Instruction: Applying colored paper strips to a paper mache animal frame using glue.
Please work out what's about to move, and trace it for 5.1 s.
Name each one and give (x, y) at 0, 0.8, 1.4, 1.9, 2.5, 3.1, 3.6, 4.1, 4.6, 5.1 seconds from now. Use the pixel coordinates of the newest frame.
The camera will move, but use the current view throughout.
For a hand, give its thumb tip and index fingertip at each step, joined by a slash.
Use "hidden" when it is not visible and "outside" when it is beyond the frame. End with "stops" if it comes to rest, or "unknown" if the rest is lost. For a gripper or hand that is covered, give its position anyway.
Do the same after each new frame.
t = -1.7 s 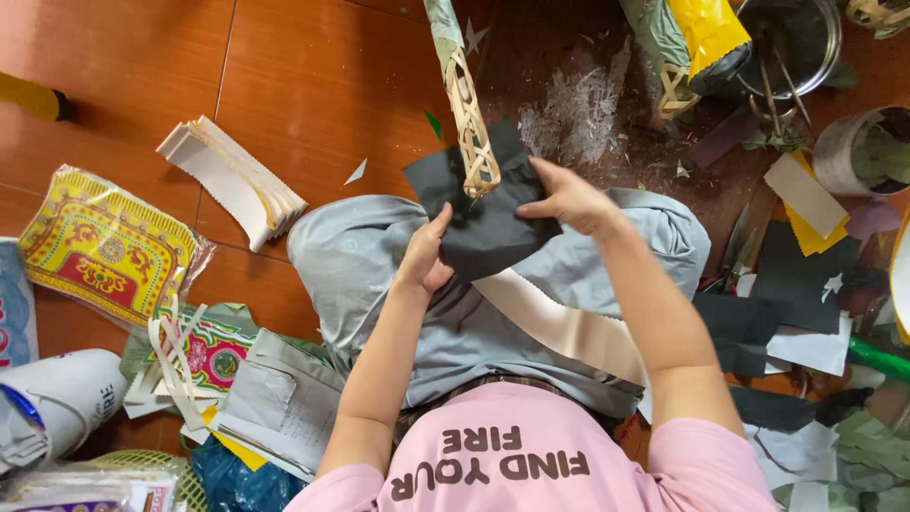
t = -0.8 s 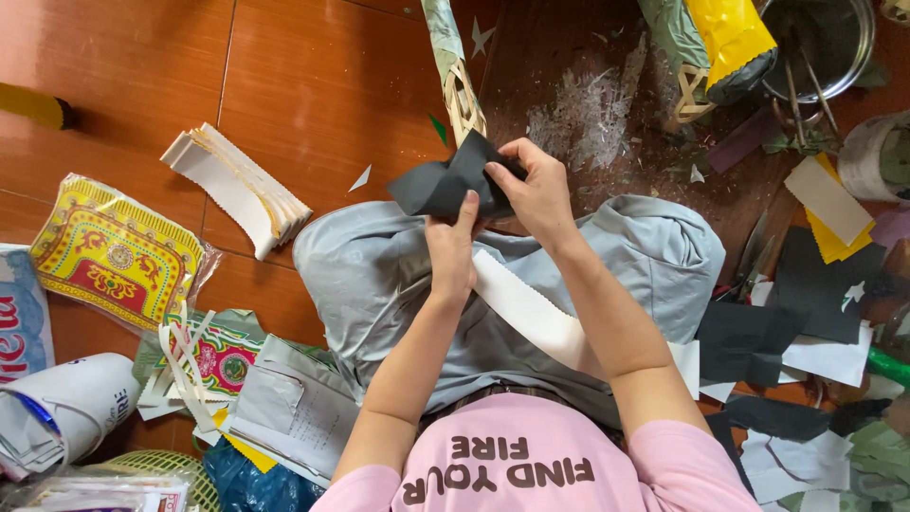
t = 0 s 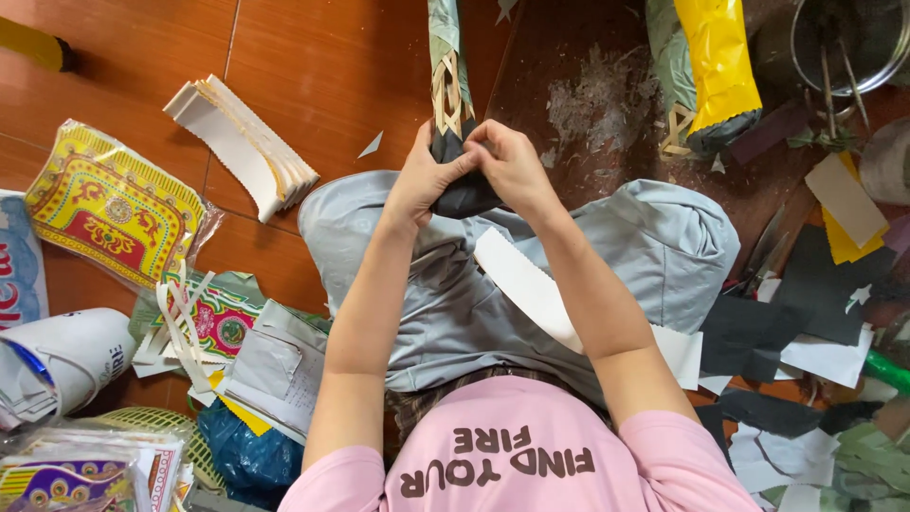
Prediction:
paper mache bamboo animal frame: (446, 64) (458, 60) (460, 62) (463, 95) outside outside outside outside outside outside
yellow paper strip with white back: (547, 306) (547, 306) (547, 306) (597, 337) (586, 331) (855, 140) (787, 66) (777, 119) (607, 211) (582, 198)
left hand: (476, 150)/(453, 116) (488, 153)/(472, 133) (481, 150)/(473, 139) (476, 144)/(471, 128) (462, 150)/(464, 133) (476, 137)/(479, 107) (488, 143)/(485, 115) (487, 137)/(493, 115) (421, 129)/(431, 119) (427, 154)/(433, 162)
right hand: (468, 145)/(469, 147) (485, 164)/(493, 165) (480, 158)/(479, 153) (521, 276)/(524, 234) (542, 263)/(540, 268) (908, 18)/outside outside (754, 89)/(744, 54) (476, 168)/(459, 142) (498, 202)/(492, 180)

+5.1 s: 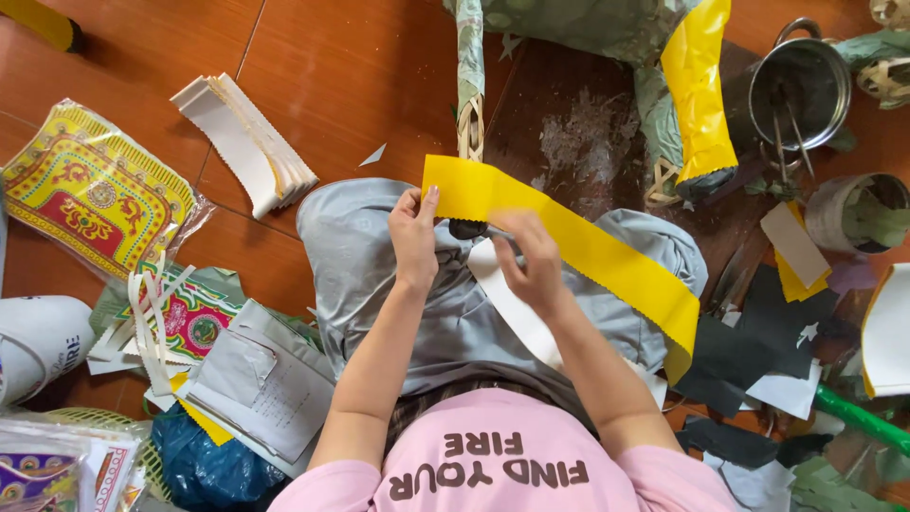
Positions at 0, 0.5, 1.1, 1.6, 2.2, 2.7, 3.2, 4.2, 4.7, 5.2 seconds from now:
paper mache bamboo animal frame: (569, 21) (569, 21) (568, 49) (577, 35) (584, 29) (571, 19) (555, 13) (562, 8) (555, 28) (561, 35)
black paper square: (466, 229) (466, 229) (460, 234) (466, 236) (474, 238) (454, 238) (455, 242) (457, 249) (448, 273) (441, 276)
yellow paper strip with white back: (583, 242) (572, 191) (569, 200) (580, 210) (560, 229) (387, 89) (505, 135) (462, 190) (397, 98) (477, 172)
left hand: (432, 187)/(436, 195) (425, 197)/(433, 208) (438, 208)/(445, 185) (485, 208)/(450, 166) (465, 203)/(453, 169) (391, 76)/(348, 25) (472, 164)/(432, 115) (473, 211)/(428, 156) (486, 106)/(490, 49) (462, 195)/(424, 164)
right hand: (499, 238)/(496, 217) (510, 208)/(509, 200) (498, 208)/(494, 204) (506, 219)/(499, 242) (467, 152)/(442, 158) (459, 157)/(451, 153) (472, 165)/(463, 169) (444, 171)/(441, 165) (451, 208)/(467, 179) (474, 182)/(467, 181)

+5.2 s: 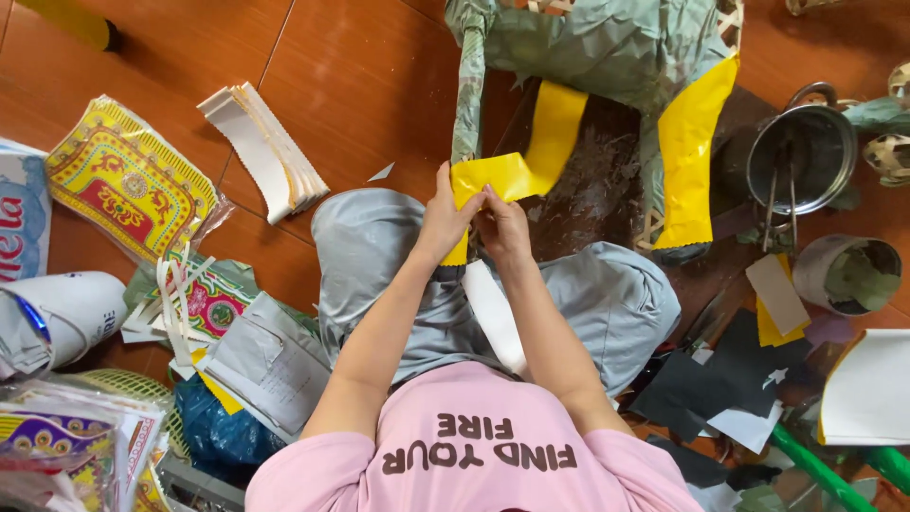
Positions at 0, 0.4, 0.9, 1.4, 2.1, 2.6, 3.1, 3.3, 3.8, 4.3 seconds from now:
paper mache bamboo animal frame: (597, 50) (593, 52) (614, 47) (617, 43) (594, 44) (571, 50) (580, 45) (589, 39) (595, 28) (601, 30)
black paper square: (449, 272) (458, 275) (472, 274) (467, 276) (461, 277) (459, 296) (433, 287) (435, 281) (440, 278) (455, 290)
yellow paper strip with white back: (498, 175) (512, 166) (481, 205) (471, 159) (494, 152) (466, 197) (436, 247) (457, 152) (456, 191) (464, 200)
left hand: (479, 195)/(446, 160) (477, 201)/(451, 165) (492, 212)/(444, 150) (526, 134)/(538, 74) (476, 170)/(460, 142) (489, 208)/(440, 142) (483, 104)/(471, 30) (457, 108)/(423, 57) (479, 137)/(462, 127) (482, 153)/(437, 100)
right hand: (492, 183)/(485, 181) (484, 168)/(474, 181) (491, 148)/(475, 154) (478, 172)/(478, 166) (491, 148)/(480, 150) (482, 121)/(464, 119) (462, 131)/(466, 132) (491, 118)/(484, 122) (490, 141)/(478, 146) (465, 91)/(454, 104)

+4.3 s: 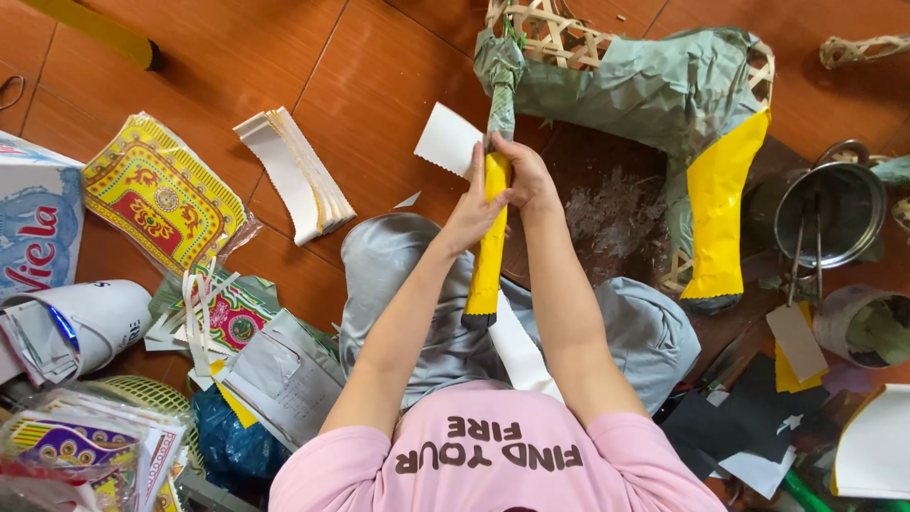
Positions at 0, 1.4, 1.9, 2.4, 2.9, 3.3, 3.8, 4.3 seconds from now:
paper mache bamboo animal frame: (626, 85) (618, 87) (604, 88) (615, 97) (609, 98) (603, 96) (604, 88) (589, 82)
black paper square: (479, 320) (472, 296) (465, 299) (480, 316) (477, 316) (471, 312) (474, 305) (462, 299)
yellow paper strip with white back: (492, 235) (484, 220) (476, 223) (491, 232) (487, 232) (482, 230) (485, 216) (475, 220)
glue applicator stick: (796, 259) (755, 227) (753, 227) (527, 176) (557, 143) (801, 240) (804, 263) (804, 263)
left hand: (511, 192)/(471, 142) (502, 140)/(501, 102) (481, 138)/(487, 113) (476, 151)/(480, 122) (476, 173)/(473, 119) (483, 161)/(468, 106) (465, 120)/(479, 99) (496, 151)/(476, 134)
right hand: (497, 135)/(485, 146) (740, 282)/(756, 261) (740, 266)/(724, 264) (560, 220)/(558, 204) (581, 188)/(579, 169) (802, 268)/(821, 256) (497, 169)/(494, 169) (511, 157)/(512, 158)

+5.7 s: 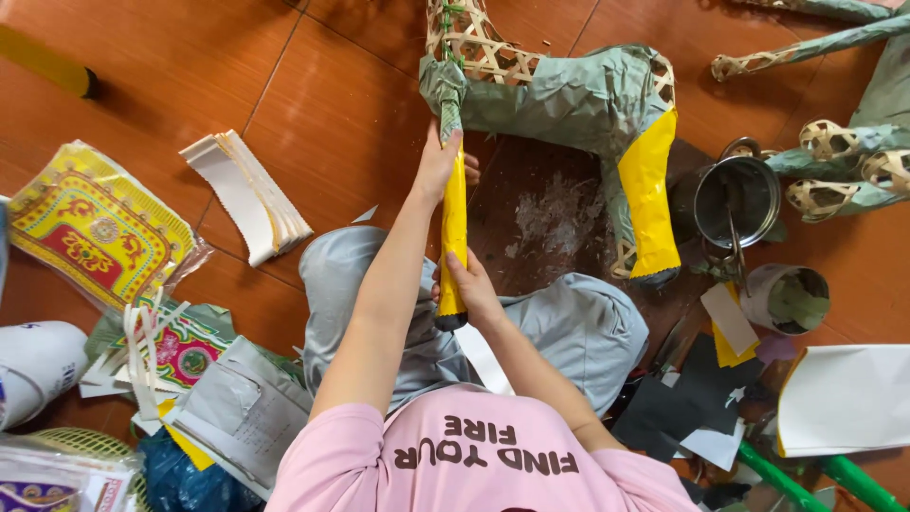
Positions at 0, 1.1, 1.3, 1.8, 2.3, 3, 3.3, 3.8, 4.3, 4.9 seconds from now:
paper mache bamboo animal frame: (547, 97) (522, 62) (500, 73) (474, 101) (505, 110) (512, 116) (515, 120) (393, 103) stops
black paper square: (451, 321) (522, 287) (493, 285) (470, 290) (468, 280) (465, 281) (477, 286) (471, 275) stops
yellow paper strip with white back: (455, 225) (560, 181) (508, 200) (478, 210) (480, 200) (477, 201) (483, 203) (480, 186) stops
black paper square: (661, 415) (661, 415) (661, 415) (661, 415) (681, 440) (664, 429) (668, 424) (670, 417) (644, 336) (543, 273)
left hand: (460, 125)/(447, 119) (469, 271)/(486, 206) (510, 239)/(507, 199) (454, 210)/(473, 223) (454, 237)/(466, 239) (459, 252)/(463, 251) (466, 264)/(471, 265) (481, 280)/(485, 281) (527, 319)/(537, 296) (489, 280)/(503, 283)
right hand: (451, 252)/(444, 252) (558, 228)/(525, 212) (513, 228)/(482, 228) (615, 312)/(615, 312) (675, 407)/(673, 409) (641, 396)/(647, 401) (633, 380)/(659, 392) (640, 378)/(663, 383) (669, 343)/(665, 328) (521, 309)/(512, 300)

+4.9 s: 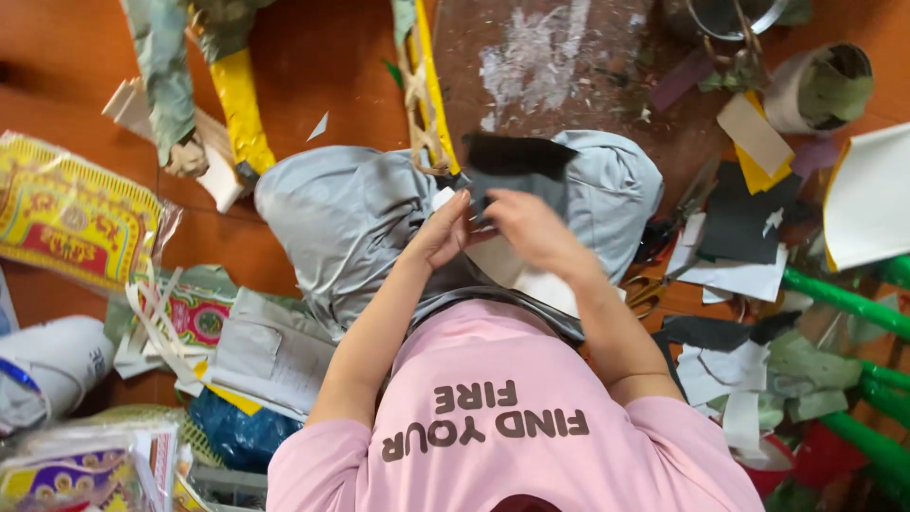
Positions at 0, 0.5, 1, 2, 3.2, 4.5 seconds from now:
yellow paper strip with white back: (434, 92) (434, 92) (434, 92) (434, 92) (430, 58) (430, 61)
black paper square: (518, 174) (423, 175) (442, 167) (430, 159) (428, 134) (452, 132)
left hand: (464, 193)/(483, 190) (390, 175)/(405, 160) (403, 172)/(431, 161) (404, 169)/(432, 166) (423, 118)/(409, 106) (455, 110)/(438, 93)
right hand: (502, 221)/(489, 214) (464, 197)/(465, 165) (477, 170)/(470, 150) (468, 210)/(459, 185) (438, 119)/(451, 116) (460, 153)/(466, 148)

